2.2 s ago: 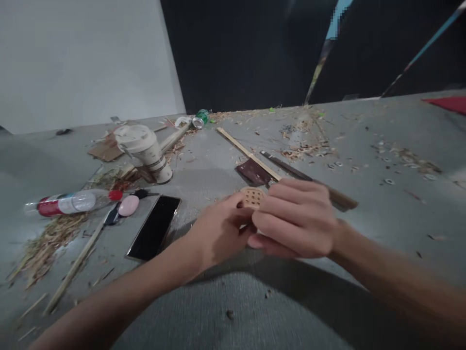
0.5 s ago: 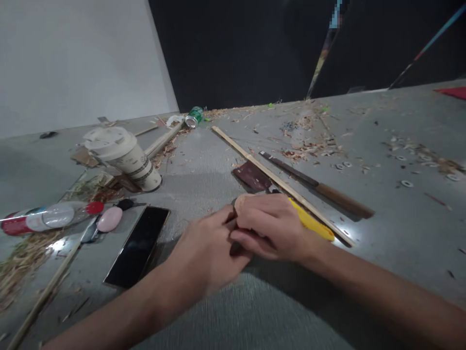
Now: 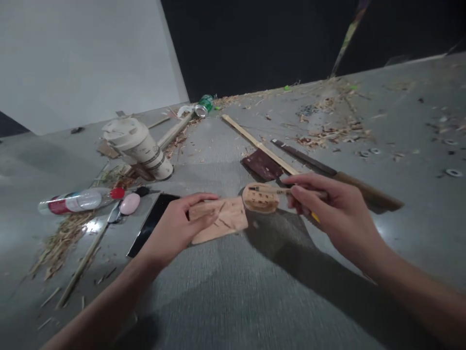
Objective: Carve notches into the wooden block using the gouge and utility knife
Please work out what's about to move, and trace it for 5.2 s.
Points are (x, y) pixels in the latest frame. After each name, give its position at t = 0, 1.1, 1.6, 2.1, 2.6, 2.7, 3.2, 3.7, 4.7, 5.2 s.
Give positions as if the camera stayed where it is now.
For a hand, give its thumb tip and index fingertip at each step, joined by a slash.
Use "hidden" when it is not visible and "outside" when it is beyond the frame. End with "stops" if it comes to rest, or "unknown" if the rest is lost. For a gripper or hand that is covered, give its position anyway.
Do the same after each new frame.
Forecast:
rectangular wooden block: (218, 220) (238, 255) (233, 259) (232, 250) (230, 253) (230, 254) (231, 258) (230, 260) (235, 266) (243, 282)
thin wooden-handled gouge: (288, 192) (253, 218) (270, 212) (236, 221) stops
yellow utility knife: (313, 214) (313, 214) (313, 214) (308, 198) (267, 243) (265, 247) (260, 247) (255, 247) (263, 250) (317, 180)
left hand: (223, 214)/(221, 203) (245, 253)/(239, 223) (243, 249)/(243, 219) (244, 252)/(247, 226) (250, 262)/(248, 220) (253, 268)/(247, 223) (253, 250)/(250, 227) (252, 252)/(244, 238) (258, 257)/(255, 233) (259, 256)/(264, 246)
right hand: (289, 190)/(281, 187) (261, 221)/(254, 218) (273, 216)/(264, 206) (304, 197)/(308, 192) (264, 250)/(263, 240) (262, 254)/(262, 247) (258, 251)/(260, 246) (253, 251)/(252, 243) (260, 251)/(262, 248) (300, 185)/(311, 184)

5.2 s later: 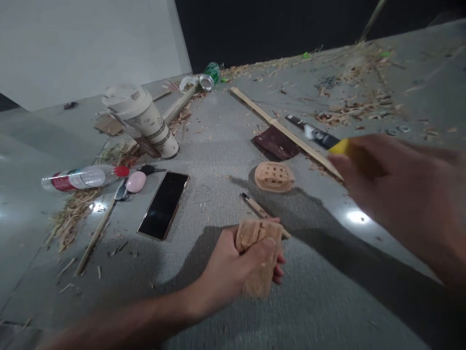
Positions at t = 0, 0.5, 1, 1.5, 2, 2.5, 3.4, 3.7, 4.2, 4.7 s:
rectangular wooden block: (258, 256) (252, 244) (252, 245) (251, 244) (248, 236) (244, 233) (252, 240) (254, 239) (250, 238) (248, 233)
yellow utility knife: (351, 153) (299, 225) (296, 228) (294, 223) (291, 216) (285, 217) (299, 214) (295, 215) (297, 213) (293, 211)
left hand: (279, 232)/(279, 223) (285, 243)/(271, 227) (283, 240)/(269, 216) (280, 237)/(266, 233) (275, 227)/(256, 218) (266, 224)/(261, 220) (264, 236)/(255, 202) (271, 238)/(260, 207) (268, 235)/(259, 219) (263, 224)/(262, 213)
right hand: (326, 161)/(337, 161) (288, 232)/(292, 229) (288, 231)/(294, 232) (289, 223)/(292, 222) (286, 221)/(289, 220) (275, 220)/(285, 224) (284, 222)/(290, 220) (283, 220)/(292, 223) (288, 217)/(297, 219) (280, 216)/(293, 220)

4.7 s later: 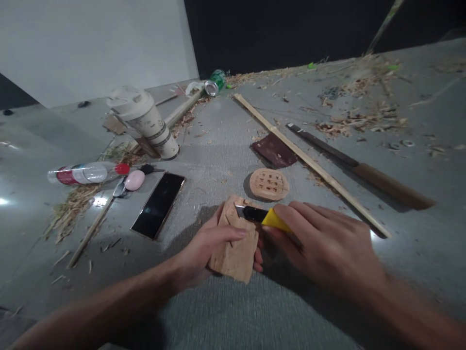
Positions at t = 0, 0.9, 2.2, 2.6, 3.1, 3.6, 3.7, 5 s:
rectangular wooden block: (236, 240) (238, 238) (240, 243) (241, 242) (241, 246) (252, 269) (241, 248) (258, 284)
yellow utility knife: (280, 221) (281, 223) (293, 222) (286, 225) (285, 226) (356, 165) (321, 194) (364, 159)
left hand: (250, 231)/(252, 220) (253, 233)/(243, 210) (260, 246)/(250, 212) (260, 244)/(251, 216) (262, 246)/(255, 222) (270, 279)/(262, 244) (260, 249)/(252, 227) (272, 288)/(264, 248)
right hand: (269, 225)/(283, 230) (270, 227)/(278, 230) (282, 229)/(281, 220) (274, 232)/(277, 225) (273, 232)/(277, 223) (334, 171)/(338, 168) (309, 194)/(313, 190) (332, 168)/(345, 172)

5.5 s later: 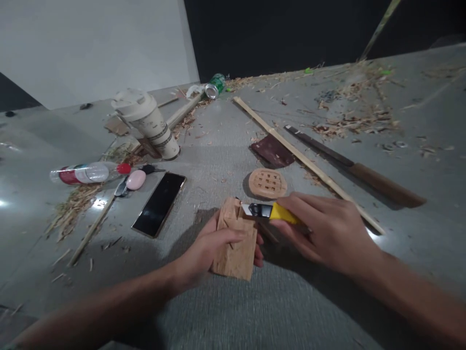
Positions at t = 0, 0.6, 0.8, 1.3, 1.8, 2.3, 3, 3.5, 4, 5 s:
rectangular wooden block: (236, 239) (240, 242) (240, 244) (236, 239) (238, 240) (236, 240) (236, 236) (238, 243) (249, 259) (239, 242)
thin wooden-handled gouge: (267, 230) (267, 230) (267, 230) (267, 230) (267, 230) (267, 230) (267, 230) (267, 230) (267, 230) (260, 207)
yellow utility knife: (288, 215) (280, 225) (280, 224) (293, 207) (277, 225) (276, 221) (277, 219) (299, 199) (298, 200) (301, 198)
left hand: (250, 234)/(245, 219) (258, 241)/(247, 221) (258, 238)/(248, 221) (252, 230)/(244, 217) (254, 238)/(243, 212) (252, 235)/(252, 226) (249, 231)/(252, 225) (250, 242)/(258, 228) (272, 276)/(267, 247) (257, 246)/(247, 219)
right hand: (275, 219)/(281, 215) (268, 232)/(276, 229) (264, 234)/(273, 229) (285, 211)/(293, 208) (265, 232)/(274, 229) (265, 227)/(277, 224) (265, 224)/(278, 221) (285, 197)/(298, 199) (284, 200)/(293, 199) (279, 223)/(274, 224)

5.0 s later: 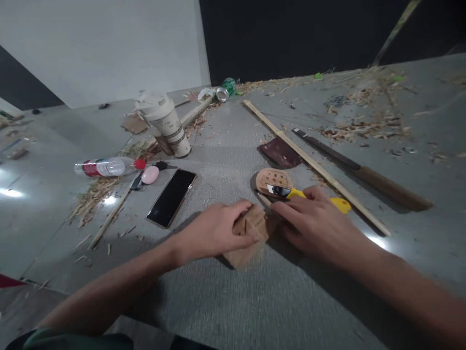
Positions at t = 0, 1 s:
rectangular wooden block: (245, 236) (239, 219)
left hand: (264, 240)/(254, 216) (187, 191)/(178, 170)

